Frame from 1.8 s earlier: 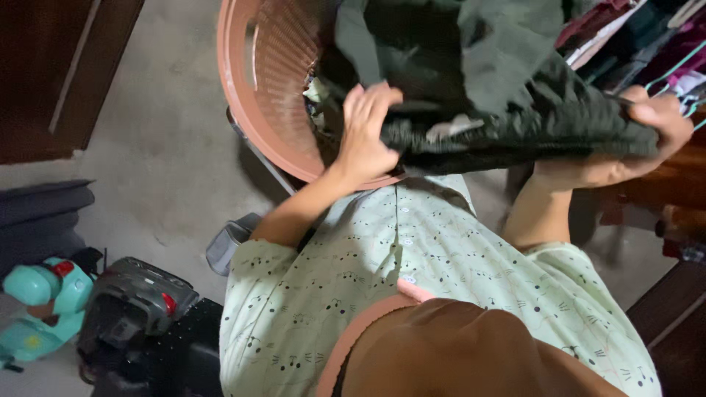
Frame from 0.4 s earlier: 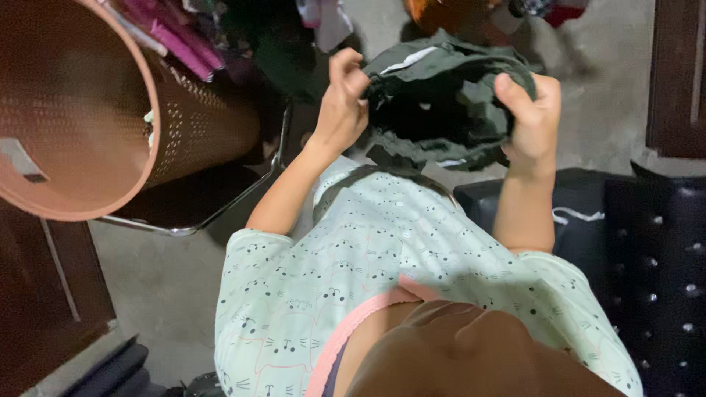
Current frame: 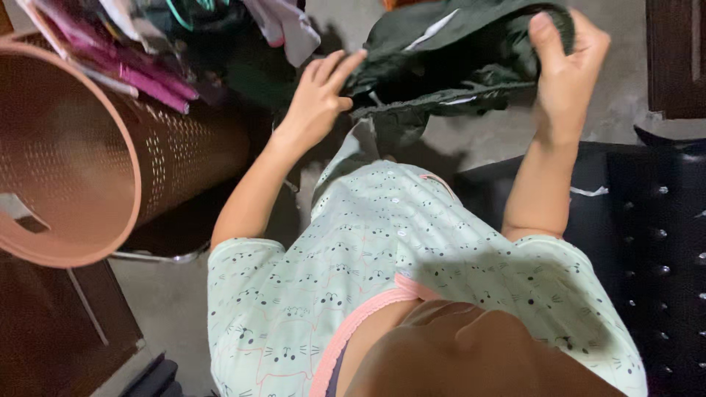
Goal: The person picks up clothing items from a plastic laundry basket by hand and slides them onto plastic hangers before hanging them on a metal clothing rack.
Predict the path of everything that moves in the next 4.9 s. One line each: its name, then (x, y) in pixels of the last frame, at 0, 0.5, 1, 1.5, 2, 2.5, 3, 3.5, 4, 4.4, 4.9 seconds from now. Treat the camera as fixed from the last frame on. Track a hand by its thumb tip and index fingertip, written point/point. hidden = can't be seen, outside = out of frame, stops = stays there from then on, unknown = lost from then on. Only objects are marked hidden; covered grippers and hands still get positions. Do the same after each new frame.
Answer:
dark green shorts: (452, 64) (434, 113) (417, 58) (410, 29) (410, 28) (405, 23) (401, 15) (391, 30) (389, 58) (405, 68) (416, 115)
teal hanger: hidden hidden hidden outside outside outside outside outside outside (436, 18) (531, 70)
left hand: (341, 110)/(345, 103) (410, 147)/(401, 129) (413, 149)/(396, 127) (419, 126)/(386, 109) (412, 113)/(384, 97) (410, 107)/(380, 93) (408, 108)/(377, 93) (398, 114)/(365, 101) (395, 121)/(364, 112) (397, 128)/(366, 124) (407, 150)/(385, 140)
right hand: (536, 25)/(530, 41) (466, 109)/(470, 86) outside outside outside outside outside outside outside (456, 60)/(466, 37) (621, 58)/(603, 49)

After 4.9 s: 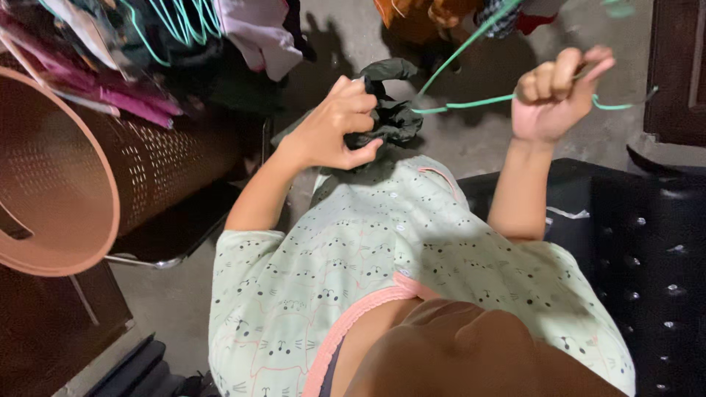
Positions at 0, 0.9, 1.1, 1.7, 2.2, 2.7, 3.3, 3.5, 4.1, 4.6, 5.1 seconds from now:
dark green shorts: (386, 110) (385, 136) (382, 136) (395, 151) (419, 106) (469, 48) outside outside outside outside outside
teal hanger: (513, 72) (426, 119) (413, 127) (423, 136) (474, 101) outside outside outside outside outside outside
left hand: (376, 146)/(353, 134) (295, 141)/(278, 125) (320, 137)/(310, 124) (359, 154)/(366, 107) (375, 138)/(356, 89) (398, 120)/(381, 72) (435, 11)/outside outside outside outside (401, 18)/outside
right hand: (605, 65)/(587, 54) (451, 110)/(436, 107) (419, 131)/(415, 129) (416, 135)/(413, 144) (472, 126)/(457, 91) outside outside outside outside outside outside

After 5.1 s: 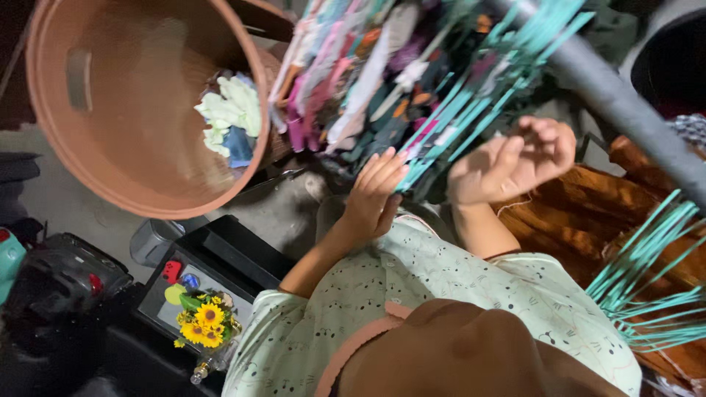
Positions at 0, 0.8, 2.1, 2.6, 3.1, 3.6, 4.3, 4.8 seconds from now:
lilac and blue shirt with red trim: hidden (226, 160) (254, 137) (304, 144) (223, 132) (333, 162) (426, 225) (430, 246)
left hand: (400, 193)/(406, 166) (169, 141)/(163, 122) (225, 134)/(226, 113) (224, 157)/(244, 138) (197, 133)/(208, 117) (292, 186)/(290, 154) (419, 188)/(427, 193) (379, 197)/(387, 200)
right hand: (511, 135)/(562, 133) (188, 102)/(186, 86) (222, 139)/(226, 145) (337, 126)/(346, 136) (267, 156)/(273, 121) (396, 203)/(419, 187) (487, 253)/(478, 251) (497, 278)/(499, 278)

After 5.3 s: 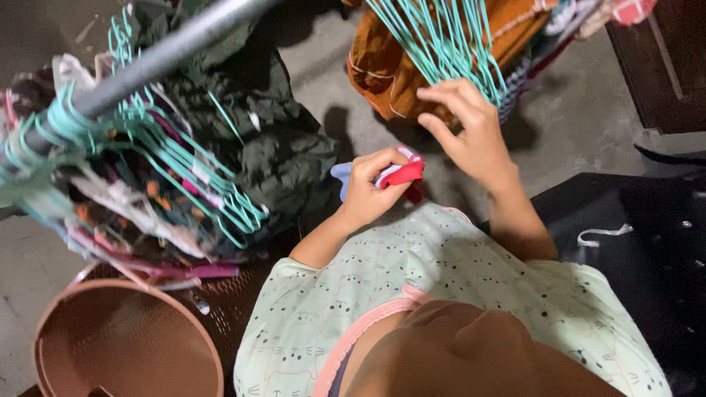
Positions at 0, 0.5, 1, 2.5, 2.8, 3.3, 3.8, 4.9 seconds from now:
lilac and blue shirt with red trim: (386, 176) (370, 119) (373, 109) (349, 118) (361, 131) (398, 144) (406, 152) (378, 170)
teal hanger: hidden (418, 51) (397, 56) (342, 109) (387, 110) (486, 110) (461, 137) (393, 155)
left hand: (411, 177)/(405, 167) (389, 139)/(373, 139) (379, 121)/(367, 128) (342, 126)/(335, 127) (353, 126)/(343, 132) (383, 134)/(389, 134) (384, 143)/(390, 132) (355, 169)/(356, 150)
right hand: (417, 128)/(416, 104) (424, 71)/(428, 52) (413, 92)/(413, 64) (367, 141)/(376, 139) (425, 125)/(412, 114) (521, 118)/(512, 118) (482, 129)/(484, 130) (391, 160)/(381, 155)

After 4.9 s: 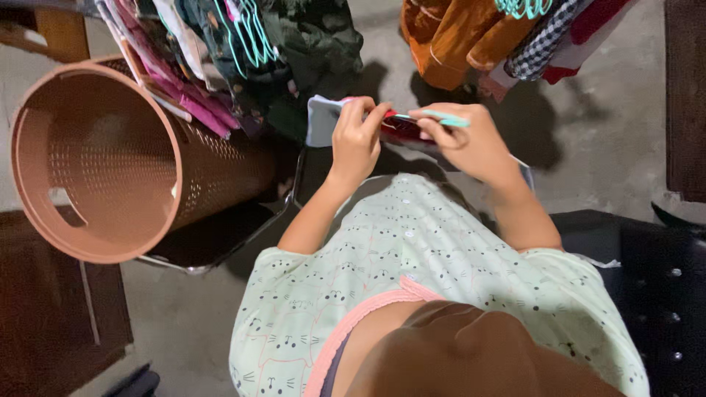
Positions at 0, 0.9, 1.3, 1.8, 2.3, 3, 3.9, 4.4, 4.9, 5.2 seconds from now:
lilac and blue shirt with red trim: (403, 130) (453, 169) (465, 96) (479, 93) (440, 4) (269, 103) stops
teal hanger: (425, 117) (456, 148) (511, 70) (480, 3) outside outside hidden hidden hidden hidden
pale green cloth: hidden (268, 212) (268, 212) (268, 212) (268, 212) (268, 212) (268, 212) (262, 256) (279, 241) (281, 246)
left hand: (378, 124)/(387, 103) (371, 131)/(373, 116) (412, 152)/(412, 121) (465, 123)/(448, 75) (464, 92)/(441, 62) (423, 110)/(402, 89) (275, 224)/(266, 218) (286, 242)/(277, 232) (292, 237)/(287, 226) (299, 238)/(295, 229)
right hand: (419, 124)/(411, 116) (476, 164)/(458, 148) (531, 69)/(514, 55) outside outside (458, 60)/(474, 41) (271, 186)/(275, 177) (331, 174)/(328, 168) (354, 199)/(348, 198) (328, 209)/(323, 215)

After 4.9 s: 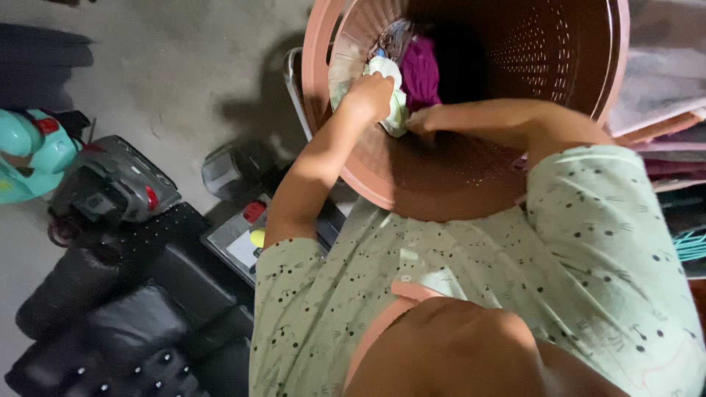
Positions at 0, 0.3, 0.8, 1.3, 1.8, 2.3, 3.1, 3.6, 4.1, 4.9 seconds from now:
magenta shorts: (420, 75) (433, 70) (517, 76) (596, 140) (570, 237) (588, 221) (636, 203) (648, 179) (642, 178) (584, 210)
teal hanger: hidden hidden hidden hidden hidden hidden hidden outside outside (654, 263)
pale green cloth: (386, 94) (386, 101) (427, 60) (427, 60) (427, 60) hidden hidden hidden hidden hidden
left hand: (381, 99)/(386, 85) (391, 112)/(394, 98) (466, 130)/(490, 70) (503, 147)/(548, 120) (523, 198)/(550, 236) (531, 170)/(552, 166) (598, 215)/(618, 199) (607, 212)/(632, 202) (601, 200)/(625, 192) (548, 229)/(565, 219)
right hand: (437, 134)/(429, 127) (446, 125)/(428, 121) (546, 114)/(585, 74) (682, 210)/outside (623, 291)/(626, 264) (627, 286)/(647, 264) (699, 225)/outside outside (667, 229)/(699, 227) (651, 301)/(656, 292)

